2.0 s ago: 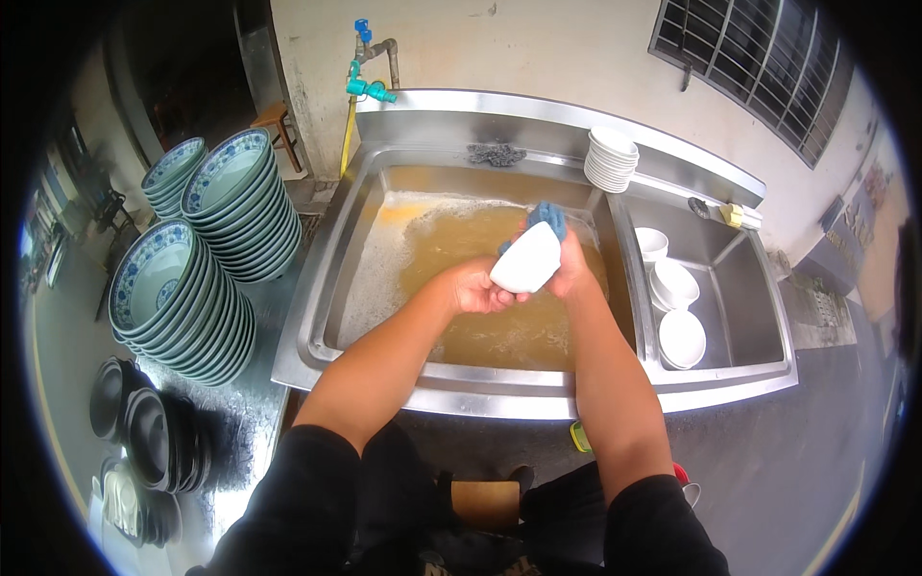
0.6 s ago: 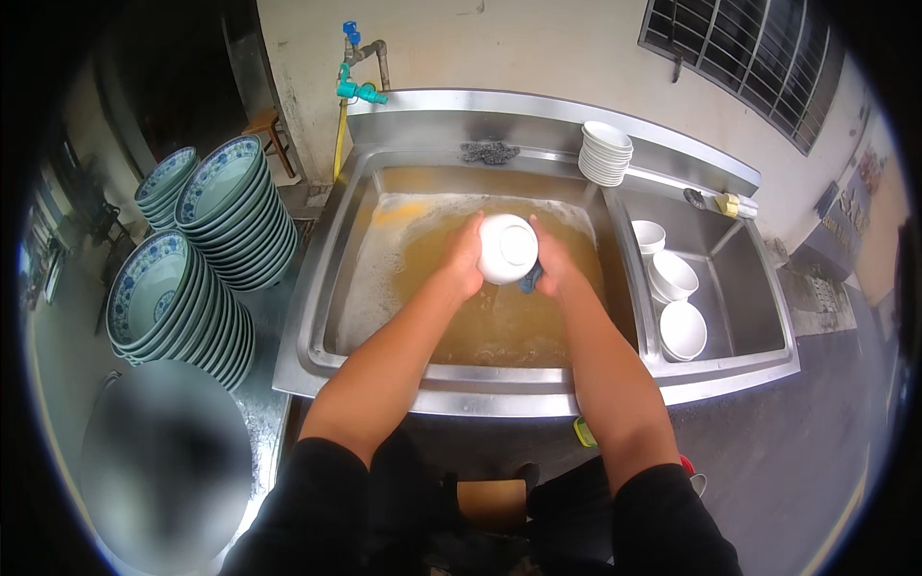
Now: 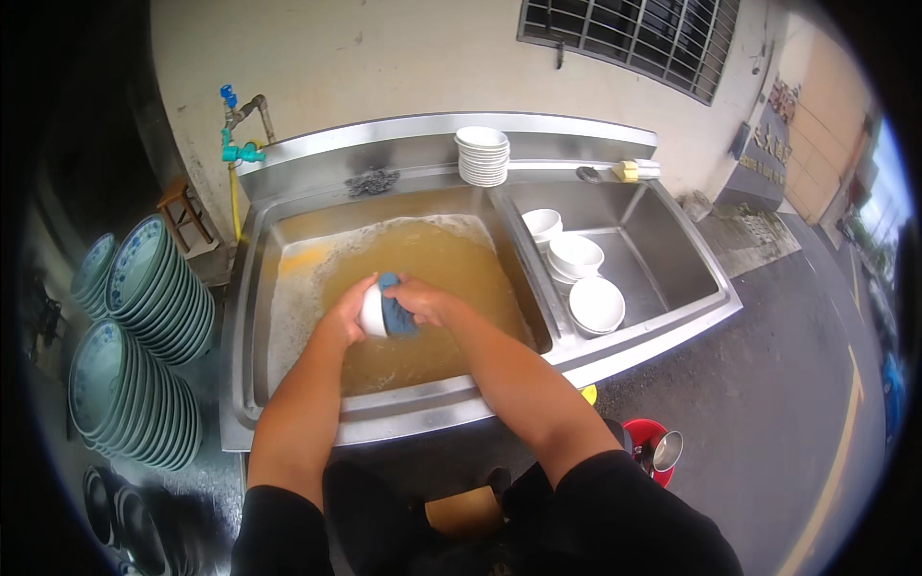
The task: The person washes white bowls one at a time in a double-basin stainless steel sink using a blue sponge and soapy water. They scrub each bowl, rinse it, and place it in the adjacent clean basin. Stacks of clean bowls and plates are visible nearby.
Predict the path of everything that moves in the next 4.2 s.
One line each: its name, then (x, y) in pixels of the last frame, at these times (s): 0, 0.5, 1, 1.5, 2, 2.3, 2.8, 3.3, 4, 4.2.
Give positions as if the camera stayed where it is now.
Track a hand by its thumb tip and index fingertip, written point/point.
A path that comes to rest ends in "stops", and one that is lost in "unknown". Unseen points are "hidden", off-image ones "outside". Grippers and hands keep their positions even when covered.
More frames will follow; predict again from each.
white ceramic bowl: (377, 310) (395, 303) (397, 311) (397, 311) (401, 311) (366, 269) (360, 245) (373, 273) (392, 299) (406, 283)
blue dishcloth sponge: (396, 305) (396, 299) (394, 304) (395, 302) (399, 309) (388, 292) (362, 251) (411, 290) (417, 325) (446, 320)
left hand: (378, 272)/(395, 286) (388, 268)/(409, 283) (391, 279)/(404, 294) (385, 281)/(394, 296) (385, 280)/(390, 289) (348, 269)/(351, 266) (362, 270)/(370, 266) (379, 281)/(385, 280) (375, 295)/(383, 287) (391, 299)/(398, 300)
right hand: (387, 292)/(390, 288) (398, 288)/(401, 280) (391, 300)/(397, 290) (393, 298)/(397, 297) (395, 305)/(400, 297) (416, 310)/(422, 302) (365, 269)/(369, 255) (402, 236)/(397, 249) (420, 309)/(423, 301) (425, 287)/(430, 291)

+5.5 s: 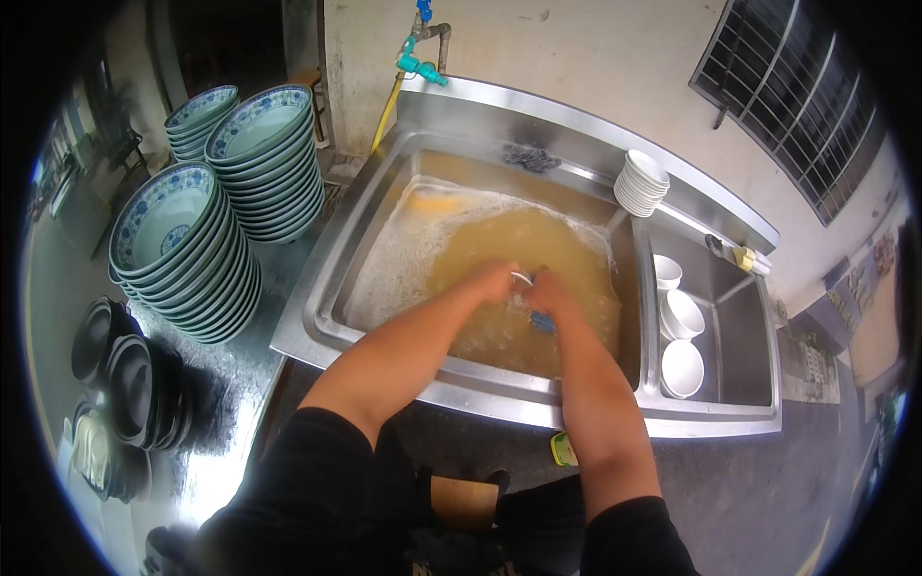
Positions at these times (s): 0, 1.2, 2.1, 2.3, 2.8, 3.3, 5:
white ceramic bowl: (520, 282) (517, 230) (492, 225) (499, 219) (516, 237) (525, 235) (546, 227)
blue dishcloth sponge: (543, 320) (544, 240) (537, 275) (533, 265) (516, 224) (548, 278) (525, 286)
left hand: (512, 283)/(518, 275) (495, 226)/(510, 202) (468, 219)/(467, 203) (477, 223)/(474, 215) (518, 242)/(529, 241) (528, 254)/(537, 253) (528, 289)/(528, 282)
right hand: (526, 288)/(538, 273) (542, 241)/(547, 234) (538, 275)/(547, 249) (532, 310)/(532, 284) (513, 239)/(516, 215) (543, 239)/(533, 238) (571, 227)/(571, 230)

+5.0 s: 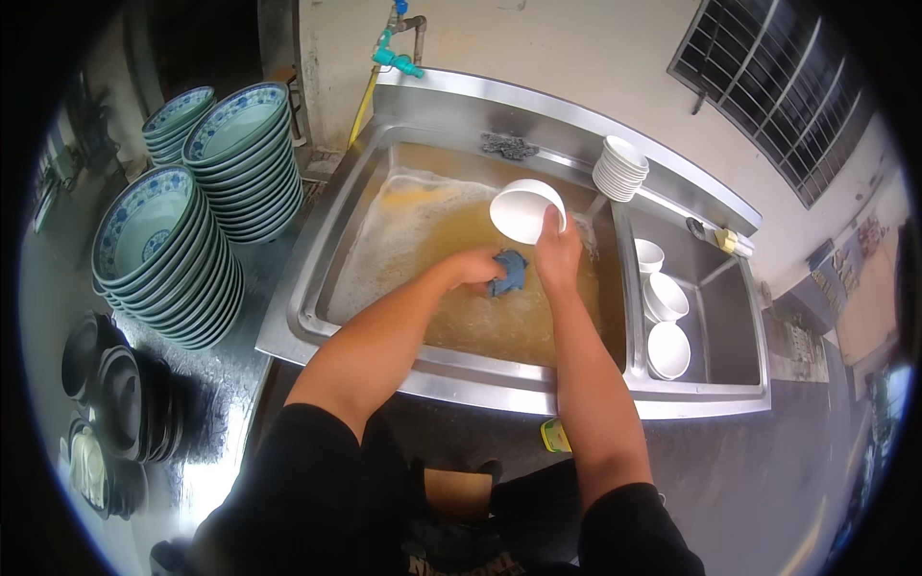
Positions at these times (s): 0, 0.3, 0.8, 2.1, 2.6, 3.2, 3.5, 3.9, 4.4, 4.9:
white ceramic bowl: (526, 212) (580, 209) (671, 340) stops
blue dishcloth sponge: (507, 272) (476, 271) hidden (442, 265) (461, 264) (496, 283) (512, 274) (507, 268) (501, 259) (548, 210)
beige ceramic bowl: hidden hidden hidden hidden (480, 254) (497, 272) (494, 253) (489, 229) (483, 207) (529, 229)
left hand: (510, 275)/(510, 269) (462, 289)/(454, 277) (452, 305)/(451, 296) (450, 269)/(456, 259) (477, 254)/(482, 254) (502, 246)/(496, 251) (508, 245)/(495, 254) (499, 247)/(493, 234) (466, 211)/(473, 210) (525, 241)/(530, 249)
right hand: (551, 211)/(551, 215) (590, 214)/(593, 222) (685, 332)/(686, 346) (472, 294)/(475, 280) (469, 273)/(473, 269) (490, 261)/(477, 261) (512, 266)/(515, 260) (486, 262)/(490, 250) (503, 264)/(508, 260) (534, 205)/(549, 194)

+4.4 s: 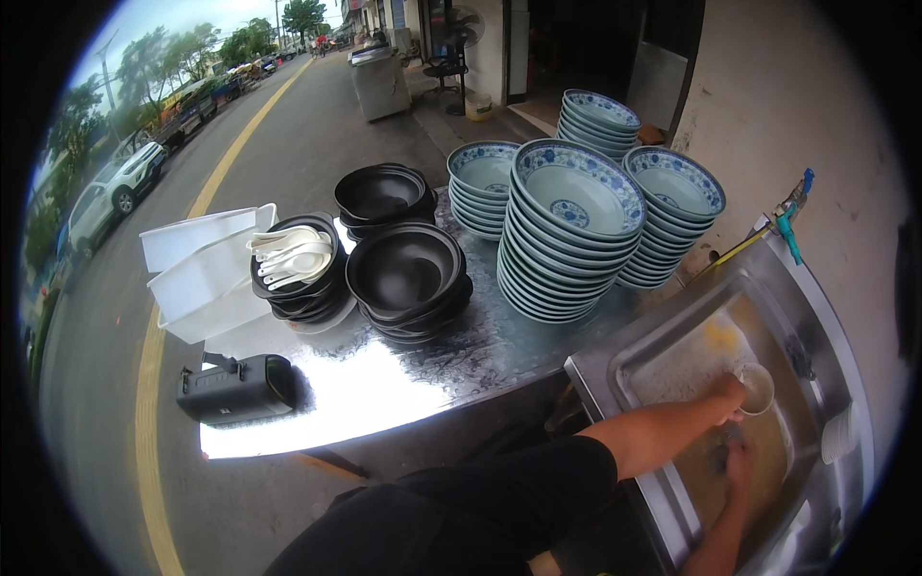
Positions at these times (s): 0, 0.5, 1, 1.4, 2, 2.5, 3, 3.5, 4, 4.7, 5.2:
blue dishcloth sponge: (730, 438) (792, 431) (766, 472) (768, 458) (772, 433) (754, 447) (736, 468) (715, 480) hidden hidden hidden
beige ceramic bowl: (752, 389) (764, 432) (765, 447) (744, 415) (747, 430) (755, 421) (749, 436) (737, 430) (774, 412) hidden outside
left hand: (741, 382)/(744, 385) (754, 438)/(753, 447) (770, 413)/(769, 433) (745, 381)/(746, 395) (761, 397)/(753, 411) (763, 389)/(758, 401) (744, 442)/(741, 438) (735, 417)/(738, 403) (746, 453)/(747, 452) (681, 426)/(682, 418) (681, 458)/(678, 447)
right hand: (730, 443)/(733, 442) (789, 420)/(799, 419) (794, 444)/(782, 433) (718, 469)/(722, 460) (769, 422)/(780, 417) (765, 430)/(770, 432) (755, 437)/(743, 441) (736, 451)/(735, 460) (785, 433)/(782, 431) unknown

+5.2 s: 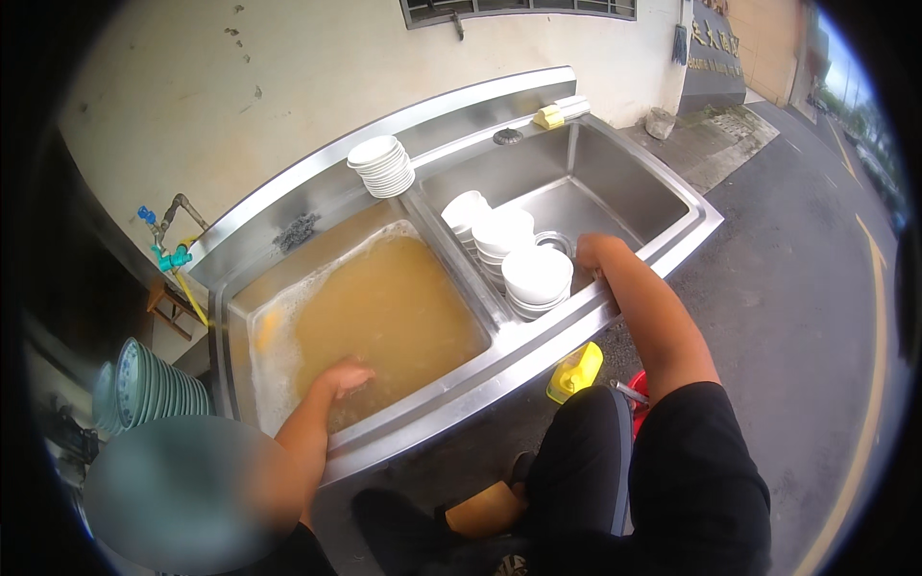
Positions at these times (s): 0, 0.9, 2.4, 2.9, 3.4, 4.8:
blue dishcloth sponge: hidden hidden (337, 326) (350, 336) (343, 343) (314, 298)
white ceramic bowl: hidden hidden (376, 325) (364, 301) (312, 304) (312, 300)
left hand: (378, 373)/(374, 371) (396, 353)/(398, 348) (344, 301)/(369, 308) (348, 310)/(345, 298) (312, 318)/(315, 307) (324, 304)/(330, 301)
right hand: (594, 263)/(594, 260) (407, 352)/(404, 337) (373, 313)/(365, 296) (376, 339)/(372, 320) (368, 342)/(371, 327) (327, 294)/(333, 276)

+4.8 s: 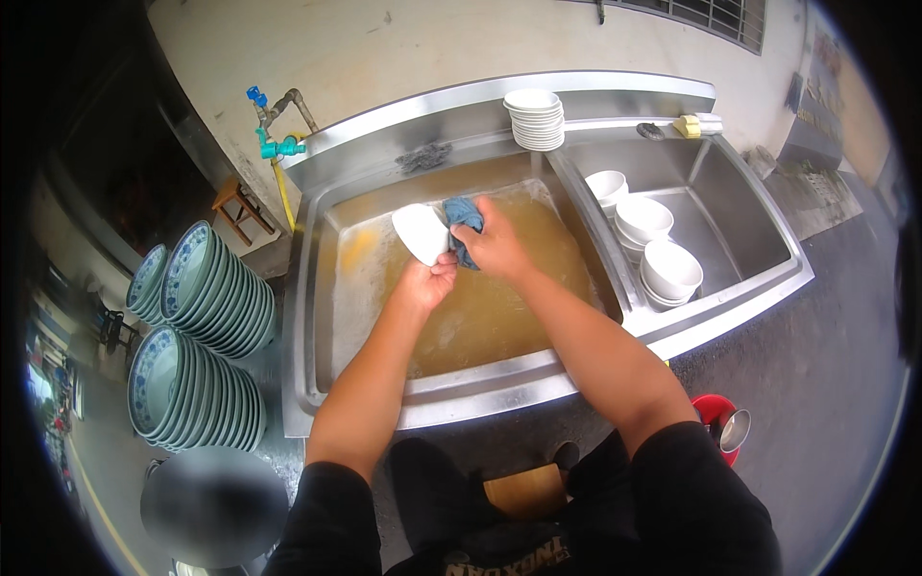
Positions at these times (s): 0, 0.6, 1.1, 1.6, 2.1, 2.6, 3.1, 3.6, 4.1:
blue dishcloth sponge: (462, 228) (506, 204) (471, 237) (482, 227) (464, 263) (502, 327) stops
white ceramic bowl: (421, 233) (458, 254) (435, 272) (465, 251) (436, 217) (482, 245) (485, 240) (532, 127) (693, 195)
left hand: (433, 240)/(440, 240) (466, 262)/(473, 261) (430, 261)/(434, 246) (461, 260)/(468, 255) (428, 229)/(424, 220) (459, 242)/(464, 234) (476, 305)/(475, 301) (459, 330)/(468, 324) (463, 320)/(463, 316)
right hand: (450, 230)/(458, 214) (469, 200)/(458, 215) (460, 261)/(463, 242) (485, 239)/(492, 222) (474, 224)/(498, 243) (490, 243)/(497, 238) (505, 243)/(503, 224) (561, 131)/(565, 102) (706, 201)/(704, 202)

